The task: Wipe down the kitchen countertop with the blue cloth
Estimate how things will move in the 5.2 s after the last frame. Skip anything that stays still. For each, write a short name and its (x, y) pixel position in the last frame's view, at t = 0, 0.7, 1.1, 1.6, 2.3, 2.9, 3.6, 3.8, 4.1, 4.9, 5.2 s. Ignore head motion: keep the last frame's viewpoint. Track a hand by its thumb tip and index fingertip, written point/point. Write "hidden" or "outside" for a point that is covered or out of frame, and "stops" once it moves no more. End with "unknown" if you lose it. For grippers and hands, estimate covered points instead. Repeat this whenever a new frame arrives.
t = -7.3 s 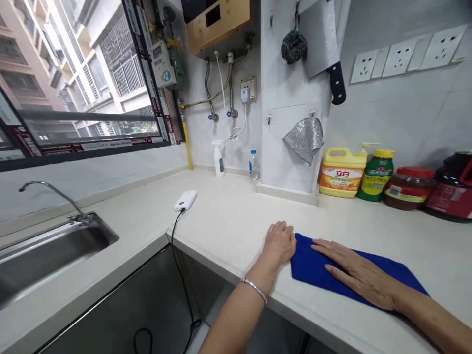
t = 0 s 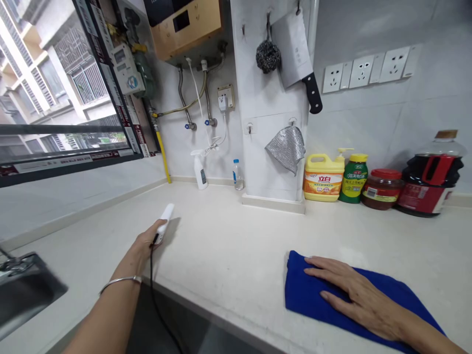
white power bank with black cable: (164, 223) (236, 231) (298, 248) (293, 277) (294, 299) (312, 306) (270, 308) (260, 310) (251, 310) (207, 284) (194, 282)
left hand: (167, 221)/(163, 228) (229, 228)/(233, 229) (287, 256)/(266, 241) (281, 279)/(252, 253) (286, 297)/(253, 269) (296, 305)/(264, 273) (264, 297)/(232, 273) (258, 300)/(227, 276) (253, 301)/(223, 279) (216, 283)/(189, 269) (205, 283)/(181, 270)
right hand: (322, 297)/(305, 274) (323, 295)/(306, 273) (326, 290)/(307, 270) (325, 290)/(306, 271) (325, 291)/(306, 271) (328, 286)/(307, 271) (328, 289)/(307, 272) stops

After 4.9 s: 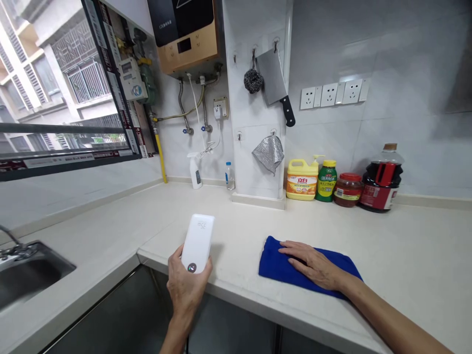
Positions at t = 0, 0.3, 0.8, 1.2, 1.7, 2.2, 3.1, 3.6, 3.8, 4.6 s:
white power bank with black cable: (198, 243) (191, 244) (184, 241) (182, 236) (175, 234) (177, 232) (171, 229) stops
left hand: (205, 257)/(184, 247) (197, 258)/(177, 248) (190, 254)/(171, 245) (185, 249)/(170, 239) (176, 245)/(163, 234) (180, 245)/(165, 233) (174, 238)/(161, 233) (175, 235)/(161, 234) (174, 235)/(160, 235) (239, 238)/(239, 235)

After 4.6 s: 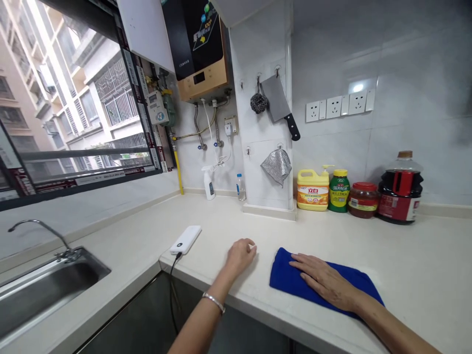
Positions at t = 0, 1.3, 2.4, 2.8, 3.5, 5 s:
blue cloth: (322, 282) (292, 250) (299, 270) (382, 312) (462, 274) (379, 302)
left hand: (251, 247)/(251, 245) (256, 244)/(255, 238) (250, 241)/(250, 235) (252, 242)/(253, 239) stops
right hand: (301, 278)/(289, 266) (274, 245)/(267, 237) (279, 268)/(270, 254) (354, 300)/(335, 276) (421, 246)/(430, 246) (355, 301)/(333, 273)

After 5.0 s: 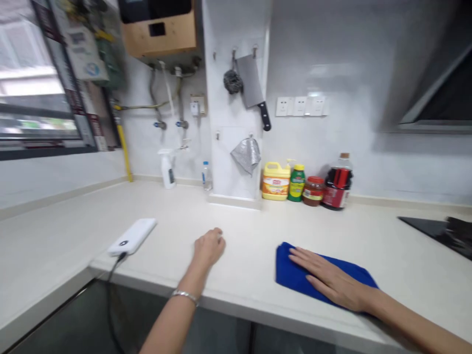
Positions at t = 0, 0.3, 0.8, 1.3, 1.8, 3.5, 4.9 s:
blue cloth: (324, 277) (326, 282) (309, 267) (290, 243) (328, 238) (349, 283) outside
left hand: (219, 239)/(220, 234) (219, 243)/(220, 237) (220, 244)/(221, 238) (220, 244)/(220, 237) (219, 237)/(220, 234) (264, 229)/(258, 226) (292, 233)/(290, 238)
right hand: (306, 280)/(290, 258) (296, 289)/(283, 263) (281, 277)/(270, 254) (262, 244)/(257, 232) (300, 231)/(297, 222) (351, 286)/(334, 260) (469, 279)/(466, 267)

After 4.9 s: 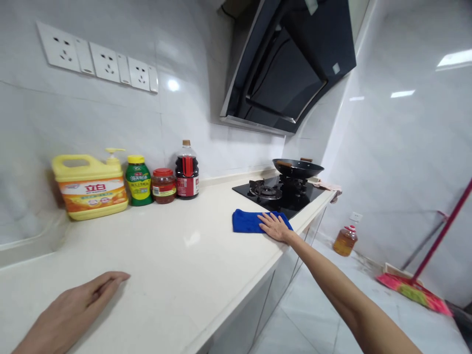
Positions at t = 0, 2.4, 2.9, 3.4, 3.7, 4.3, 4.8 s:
blue cloth: (260, 222) (227, 195) (218, 197) (218, 206) (218, 219) (219, 263) (214, 268)
right hand: (259, 224)/(258, 216) (225, 195)/(226, 191) (213, 195)/(216, 192) (211, 207)/(213, 201) unknown

